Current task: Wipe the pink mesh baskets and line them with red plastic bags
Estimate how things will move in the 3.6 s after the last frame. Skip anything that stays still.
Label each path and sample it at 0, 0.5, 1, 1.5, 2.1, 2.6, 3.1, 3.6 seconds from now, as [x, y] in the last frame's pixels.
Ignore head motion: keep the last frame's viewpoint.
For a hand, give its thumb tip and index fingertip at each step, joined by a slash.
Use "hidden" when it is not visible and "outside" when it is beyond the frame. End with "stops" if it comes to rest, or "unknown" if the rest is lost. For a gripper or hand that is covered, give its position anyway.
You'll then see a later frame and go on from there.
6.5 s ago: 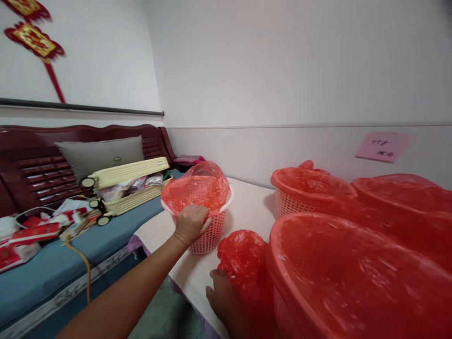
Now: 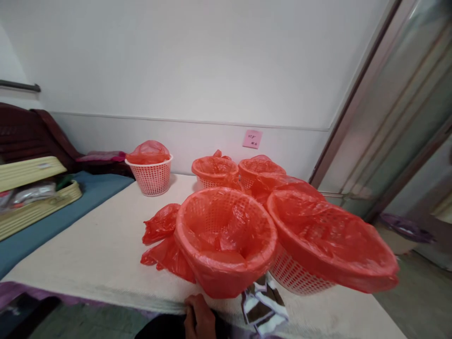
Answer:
right hand: [190, 307]/[183, 304] [191, 301]/[185, 301] [188, 299]/[184, 301] [182, 300]/[183, 302] [180, 301]/[181, 303] [180, 300]/[182, 297] [181, 298]/[186, 286] [180, 300]/[182, 302]

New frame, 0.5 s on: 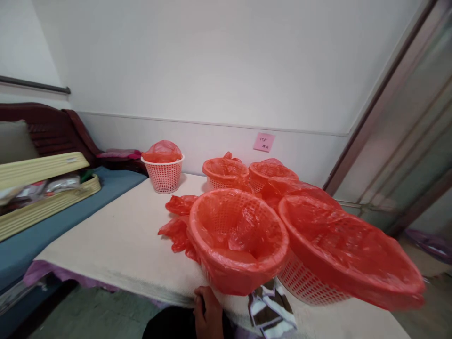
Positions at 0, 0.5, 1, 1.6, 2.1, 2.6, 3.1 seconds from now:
right hand: [199, 296]/[193, 296] [197, 294]/[192, 296] [191, 294]/[191, 296] [190, 295]/[190, 297] [190, 294]/[191, 292] [190, 292]/[194, 281] [189, 294]/[190, 296]

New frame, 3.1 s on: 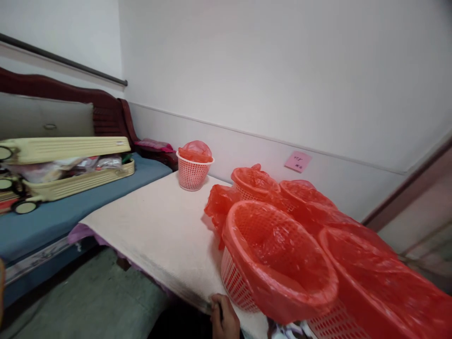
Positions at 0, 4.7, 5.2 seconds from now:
red plastic bag: [220, 207] [200, 246] [200, 244]
left hand: [221, 301]/[230, 309] [197, 260]/[195, 249] [196, 257]/[194, 248]

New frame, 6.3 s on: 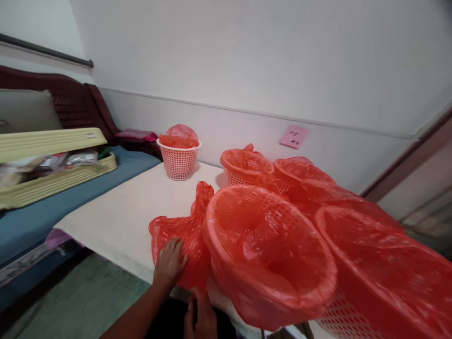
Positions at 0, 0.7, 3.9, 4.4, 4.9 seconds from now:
red plastic bag: [185, 240] [184, 238] [173, 234] stops
pink mesh basket: [265, 254] [265, 254] [262, 255] [257, 263] [251, 262]
red plastic bag: [269, 250] [269, 250] [269, 248] [260, 260] [255, 260]
left hand: [183, 252]/[183, 242] [182, 253]/[182, 242] [225, 236]/[211, 245] [201, 253]/[200, 253] [201, 258]/[201, 260]
right hand: [195, 303]/[189, 289] [198, 282]/[198, 262] [184, 328]/[187, 319] [183, 328]/[187, 315] [184, 325]/[189, 306]

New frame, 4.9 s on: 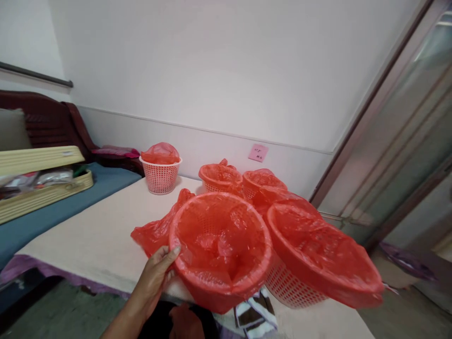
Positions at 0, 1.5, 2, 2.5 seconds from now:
pink mesh basket: [220, 250] [220, 242] [225, 240] [220, 242]
red plastic bag: [222, 246] [221, 238] [228, 234] [221, 238]
left hand: [181, 246]/[181, 251] [185, 244]/[185, 254] [195, 242]/[183, 258] [192, 252]/[187, 268]

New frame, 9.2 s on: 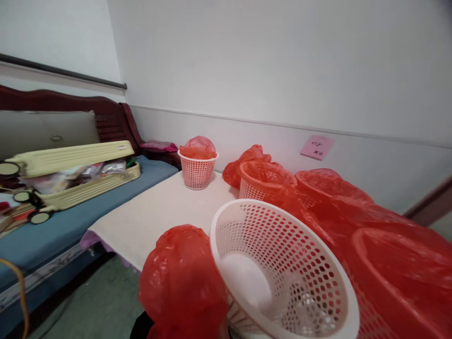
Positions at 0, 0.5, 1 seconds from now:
red plastic bag: hidden [183, 257] [181, 233]

